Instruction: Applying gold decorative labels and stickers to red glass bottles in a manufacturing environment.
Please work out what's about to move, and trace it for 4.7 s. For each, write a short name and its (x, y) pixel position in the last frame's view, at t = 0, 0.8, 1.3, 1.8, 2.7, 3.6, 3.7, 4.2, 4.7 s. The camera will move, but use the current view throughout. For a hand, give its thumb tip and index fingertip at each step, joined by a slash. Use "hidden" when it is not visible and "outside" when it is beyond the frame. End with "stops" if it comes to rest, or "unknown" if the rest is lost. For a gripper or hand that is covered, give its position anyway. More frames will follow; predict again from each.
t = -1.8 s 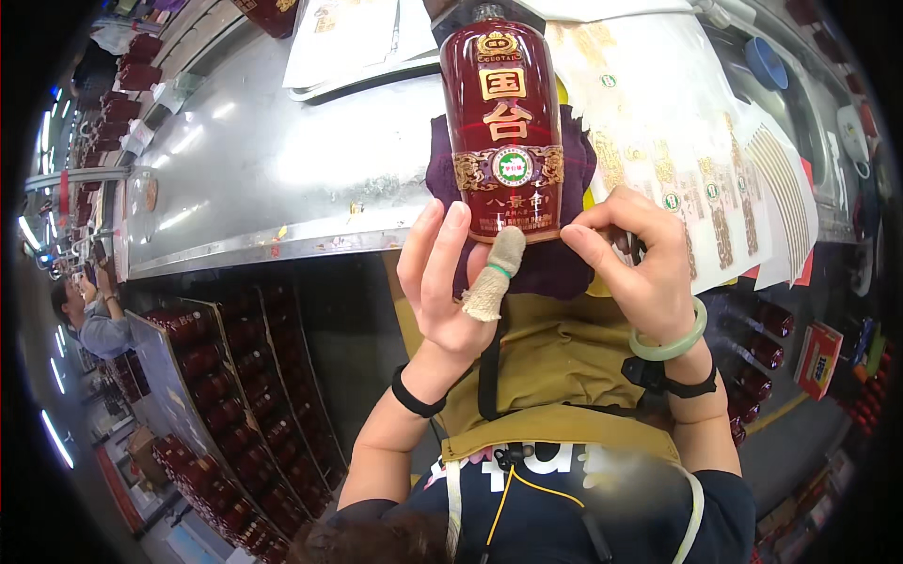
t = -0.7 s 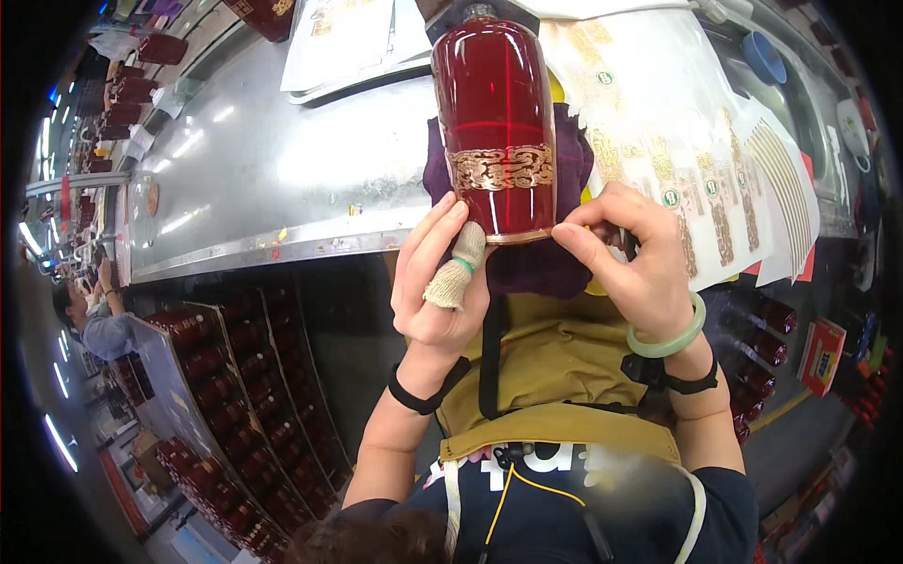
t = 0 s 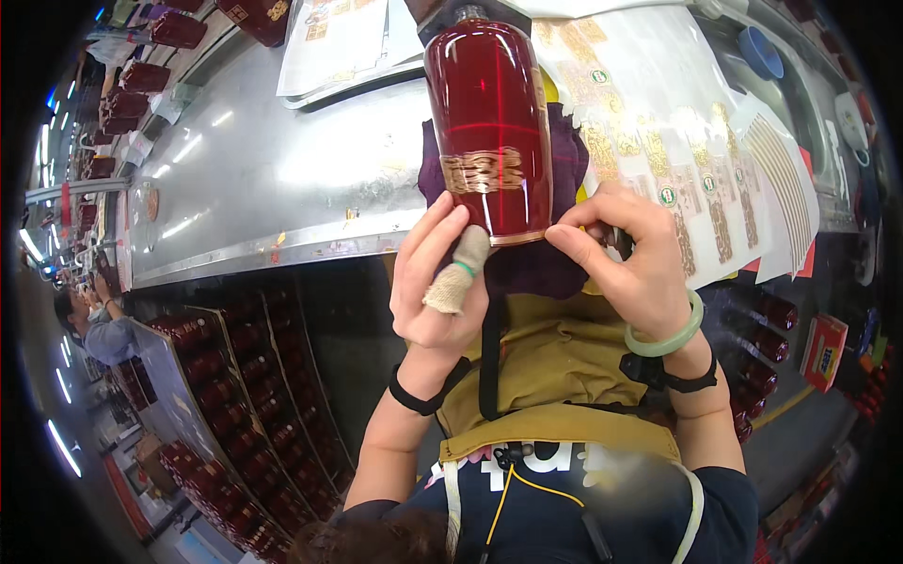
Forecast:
red glass bottle: (488, 130) (487, 133) (487, 131) (488, 131) (487, 129) (488, 128) (492, 109) (492, 109) (494, 123)
dark green squeegee: (617, 241) (615, 240) (616, 237) (611, 237) (596, 224) (583, 239) (540, 253) (558, 248) (553, 258)
left hand: (479, 229)/(463, 207) (478, 234)/(454, 211) (498, 235)/(491, 222) (482, 235)/(471, 222) (480, 240)/(463, 217) (495, 250)/(493, 206) (495, 244)/(478, 198) (514, 230)/(506, 195) (499, 228)/(481, 182)
right hand: (558, 233)/(570, 232) (554, 236)/(565, 232) (554, 232)/(569, 229) (549, 232)/(564, 230) (538, 222)/(549, 218) (598, 205)/(594, 189) (556, 231)/(556, 220) (577, 214)/(573, 207) (573, 213)/(569, 201)

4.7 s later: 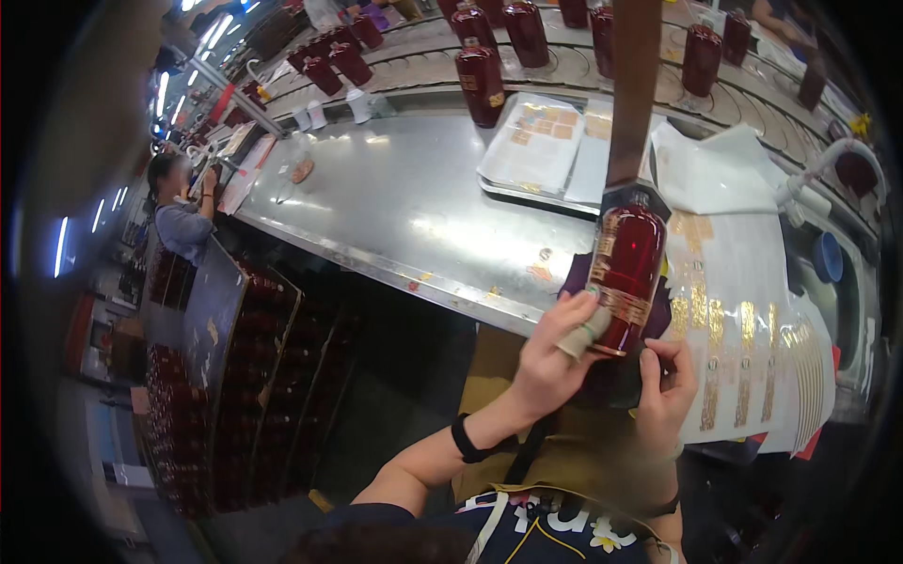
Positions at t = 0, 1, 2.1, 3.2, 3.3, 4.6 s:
red glass bottle: (625, 275) (608, 274) (664, 394) (598, 560) stops
left hand: (596, 346)/(605, 309) (583, 344)/(581, 298) (667, 451)/(695, 343) (728, 462)/(763, 437) (728, 463)/(763, 437) (726, 460)/(755, 437)
right hand: (647, 354)/(647, 345) (646, 358)/(648, 354) (746, 437)/(751, 429) outside outside outside

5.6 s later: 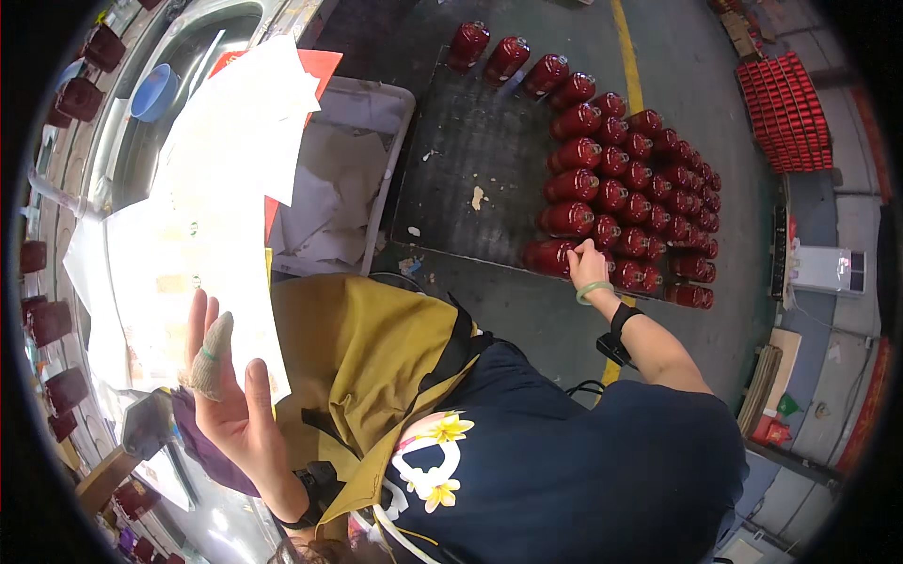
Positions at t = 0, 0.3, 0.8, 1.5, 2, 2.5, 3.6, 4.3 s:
red glass bottle: hidden hidden hidden hidden hidden (134, 497) (205, 468) (193, 452)
left hand: (251, 359)/(223, 314) (258, 357)/(230, 313) (232, 364)/(205, 326) (226, 375)/(201, 338) (245, 414)/(208, 393) (142, 492)/(150, 516) (192, 472)/(193, 448) (250, 472)/(202, 479)
right hand: (569, 251)/(579, 250) (573, 253)/(585, 251) (588, 148)/(599, 146) (584, 181)/(601, 177) (585, 163)/(590, 170) (461, 75)/(464, 64) (262, 494)/(173, 457) (186, 138)/(187, 116)

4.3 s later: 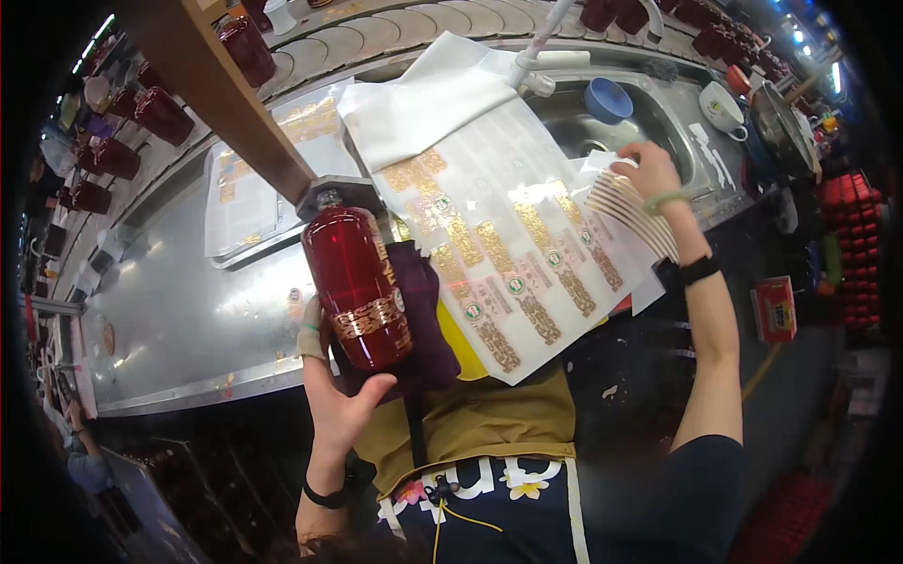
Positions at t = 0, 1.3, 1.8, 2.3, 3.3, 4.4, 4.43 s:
thin gold decal strip: (621, 180) (395, 370) (398, 354) stops
dark green squeegee: hidden (459, 361) (461, 346) stops
left hand: (390, 372)/(314, 300) (388, 354)/(333, 310) (373, 354)/(330, 311) (377, 355)/(332, 312) (380, 353)/(333, 311) (366, 359)/(329, 322) (362, 358)/(328, 319)
right hand: (609, 169)/(617, 157) (419, 363)/(426, 358) (413, 348)/(428, 345) (413, 348)/(429, 345) (410, 348)/(430, 346) (412, 355)/(425, 352) (412, 356)/(425, 353)

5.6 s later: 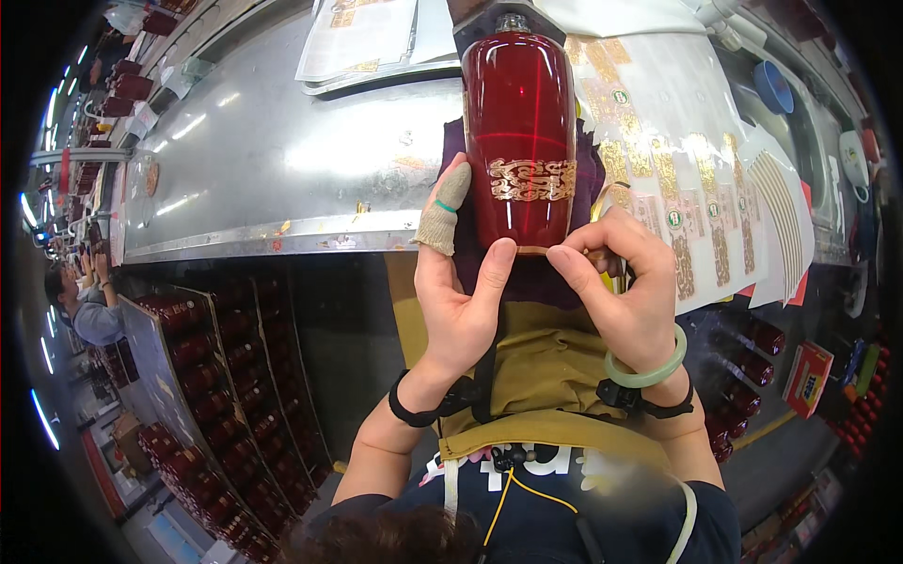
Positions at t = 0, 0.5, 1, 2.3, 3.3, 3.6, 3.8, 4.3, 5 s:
thin gold decal strip: (532, 250) (533, 250) (548, 251) (549, 248) (560, 242) (538, 247) (543, 248) (524, 249) (550, 247)
dark green squeegee: (615, 265) (626, 262) (635, 260) (650, 261) (640, 256) (637, 259) (636, 258) stops

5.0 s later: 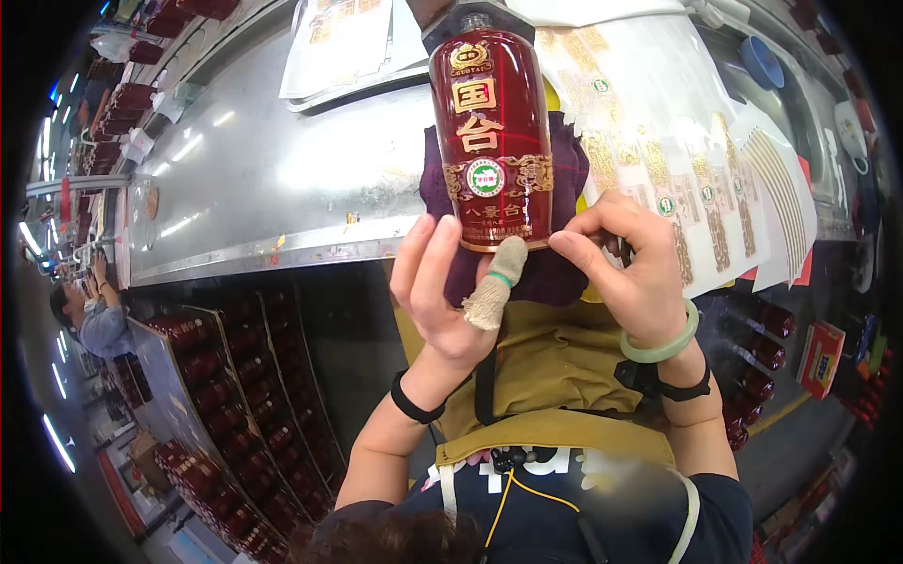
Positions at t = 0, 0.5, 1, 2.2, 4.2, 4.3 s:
thin gold decal strip: (533, 244) (522, 246) (513, 246) (532, 244) stops
dark green squeegee: (618, 250) (617, 248) (615, 248) (612, 244) (599, 229) (601, 228)
left hand: (484, 244)/(453, 231) (477, 249)/(459, 228) (480, 239)/(465, 228) (498, 246)/(484, 220) (502, 251)/(457, 221) (504, 251)/(456, 220)
right hand: (558, 240)/(572, 240) (555, 241)/(571, 241) (553, 242)/(569, 242) (551, 238)/(568, 237) (546, 224)/(548, 216) (551, 221)/(551, 211)

